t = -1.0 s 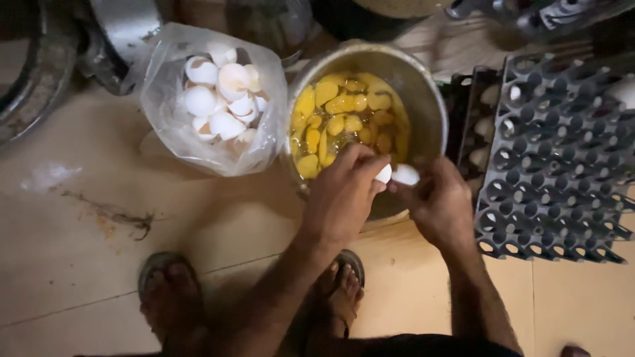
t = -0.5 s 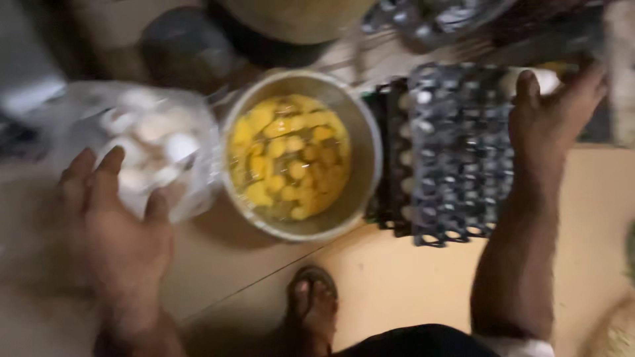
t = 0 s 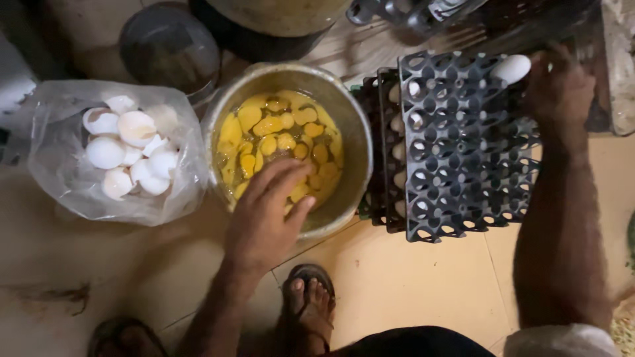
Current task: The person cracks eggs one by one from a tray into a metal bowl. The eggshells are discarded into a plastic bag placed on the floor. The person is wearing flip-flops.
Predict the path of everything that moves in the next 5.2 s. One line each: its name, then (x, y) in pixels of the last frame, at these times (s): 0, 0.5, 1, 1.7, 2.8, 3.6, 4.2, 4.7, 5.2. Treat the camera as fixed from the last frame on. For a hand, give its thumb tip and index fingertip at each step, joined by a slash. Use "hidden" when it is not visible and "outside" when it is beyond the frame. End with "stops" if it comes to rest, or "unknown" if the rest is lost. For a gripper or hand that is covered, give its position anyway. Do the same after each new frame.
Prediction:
white egg: (429, 148) (339, 206) (319, 193) (325, 183) (103, 144) (103, 144) (103, 144) hidden hidden
white egg: (511, 69) (511, 69) (511, 69) hidden (376, 193) (314, 179) (316, 181) hidden hidden
left hand: (311, 199)/(304, 163) (324, 182)/(322, 185) (328, 204)/(323, 171) (310, 197)/(294, 156) (332, 176)/(332, 170) (319, 191)/(312, 153) (302, 193)/(295, 158) (148, 181)/(58, 139) (207, 175)/(180, 136)
right hand: (537, 53)/(551, 37) (335, 217)/(348, 184) (321, 207)/(322, 174) (326, 191)/(346, 160) (371, 198)/(394, 168) (325, 196)/(326, 163) (329, 181)/(351, 167) (450, 131)/(463, 113) (549, 137)/(555, 143)

